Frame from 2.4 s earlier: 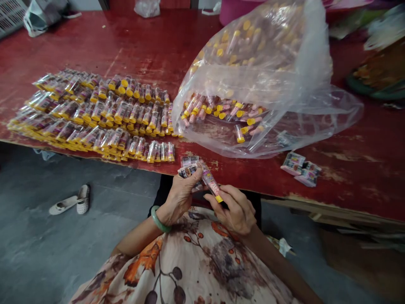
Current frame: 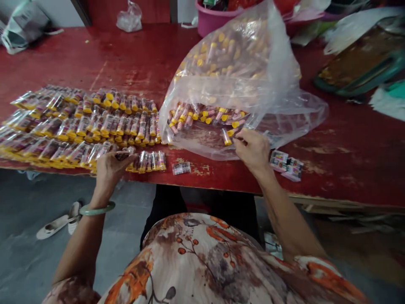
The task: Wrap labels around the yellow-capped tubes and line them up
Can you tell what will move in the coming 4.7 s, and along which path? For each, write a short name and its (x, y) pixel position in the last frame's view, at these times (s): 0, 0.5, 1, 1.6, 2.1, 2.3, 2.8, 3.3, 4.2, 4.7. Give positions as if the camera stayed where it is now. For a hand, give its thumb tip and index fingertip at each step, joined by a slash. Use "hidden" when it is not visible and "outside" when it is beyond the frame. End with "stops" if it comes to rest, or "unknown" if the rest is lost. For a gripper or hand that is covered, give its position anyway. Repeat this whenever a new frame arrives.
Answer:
stack of printed label sleeves: (163, 181) (154, 180) (179, 178) (178, 185) (180, 183) (174, 179) (174, 179) (174, 180) (173, 182) (180, 186)
yellow-capped pink tube: (226, 137) (239, 142) (206, 196) (204, 202) (209, 200) (212, 193) (213, 199) (209, 204) (195, 195) (197, 190)
right hand: (234, 139)/(231, 142) (236, 140)/(230, 137) (195, 190)/(198, 193) (195, 196)/(199, 203) (198, 194)/(204, 200) (205, 191)/(207, 195) (212, 201)/(210, 197) (209, 208)/(206, 199) (204, 205)/(198, 190) (207, 199)/(198, 195)

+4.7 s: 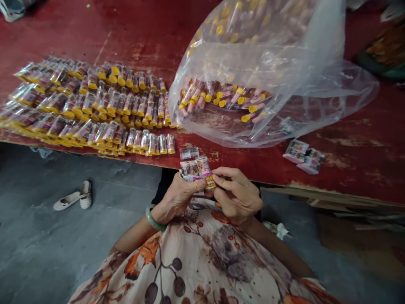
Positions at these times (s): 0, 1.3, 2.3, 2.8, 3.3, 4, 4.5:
stack of printed label sleeves: (189, 169) (105, 134) (181, 153) (179, 149) (184, 152) (200, 153) (186, 147)
yellow-capped pink tube: (207, 174) (116, 136) hidden hidden hidden hidden hidden
yellow-capped pink tube: hidden hidden hidden hidden (211, 174) (228, 173) (229, 172)
single printed label sleeve: (189, 153) (189, 153) (200, 161) (200, 158) (203, 153) (208, 157) (204, 156)
left hand: (209, 181)/(206, 173) (128, 140)/(115, 143) (199, 155)/(193, 160) (196, 151)/(189, 156) (199, 151)/(195, 156) (213, 169)/(204, 165) (205, 150)/(199, 151)
right hand: (218, 184)/(209, 178) (203, 167)/(200, 166) (204, 157)/(205, 169) (241, 118)/(238, 119) (207, 160)/(208, 167) (216, 166)/(219, 169) (241, 171)/(238, 167)

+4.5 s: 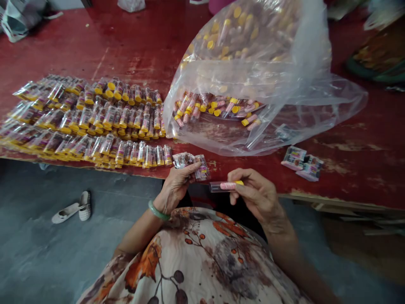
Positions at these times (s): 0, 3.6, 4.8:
stack of printed label sleeves: (183, 160) (217, 155) (162, 175)
yellow-capped pink tube: (227, 186) (248, 176) hidden
single printed label sleeve: (201, 168) (233, 168) (180, 167)
left hand: (202, 163)/(196, 164) (240, 172)/(228, 163) (175, 169)/(172, 162)
right hand: (238, 186)/(235, 181) (250, 186)/(245, 179) unknown

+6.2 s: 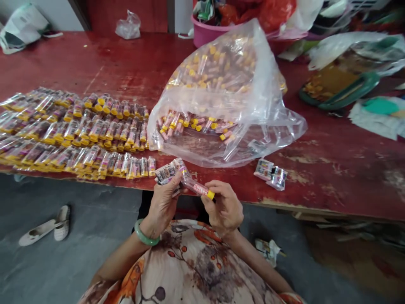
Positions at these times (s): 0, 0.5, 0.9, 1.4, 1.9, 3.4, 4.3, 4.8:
stack of printed label sleeves: (166, 173) (167, 173) (170, 172) (173, 170) (183, 173) (183, 184) (179, 187) (112, 152)
yellow-capped pink tube: (199, 188) (200, 187) (198, 188) (203, 186) (206, 184) (198, 184) (194, 185) (127, 147)
single printed label sleeve: (183, 171) (184, 171) (186, 173) (189, 173) (197, 173) (197, 181) (193, 183) (127, 145)
left hand: (183, 173)/(180, 172) (182, 170)/(179, 170) (185, 171)/(182, 174) (191, 172)/(184, 171) (203, 179)/(195, 178) (199, 194)/(197, 198) (195, 193)/(195, 197) (133, 155)/(126, 160)
right hand: (204, 197)/(211, 191) (203, 197)/(211, 192) (202, 198)/(209, 193) (207, 196)/(215, 193) (205, 196)/(215, 192) (207, 194)/(204, 198) (201, 196)/(197, 200) (187, 199)/(186, 200)

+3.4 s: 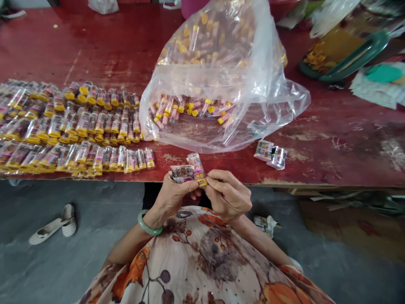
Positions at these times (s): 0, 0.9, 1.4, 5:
stack of printed label sleeves: (182, 173) (179, 177) (100, 147) hidden
yellow-capped pink tube: (198, 171) (193, 173) (117, 140) hidden
single printed label sleeve: (197, 169) (192, 171) (116, 138) hidden
left hand: (200, 181)/(198, 185) (195, 181)/(195, 185) (125, 148)/(118, 154) unknown
right hand: (208, 181)/(205, 185) (202, 183)/(198, 188) (188, 188)/(187, 189) (320, 191)/(302, 180)

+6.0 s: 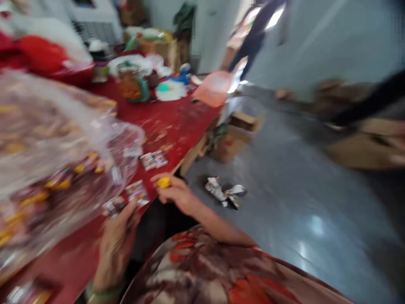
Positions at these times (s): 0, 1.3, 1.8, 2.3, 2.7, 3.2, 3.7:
stack of printed label sleeves: (115, 206) hidden hidden (120, 209) (117, 218) (97, 232) (82, 259)
yellow-capped pink tube: (163, 183) (165, 203) (171, 203) (175, 206) (143, 219) (110, 235) (77, 262)
right hand: (157, 196)/(151, 185) (153, 207)/(153, 201) (157, 214)/(161, 206) (171, 208)/(170, 203) (159, 214)/(155, 209) (139, 240)/(127, 225) (121, 241)/(104, 250)

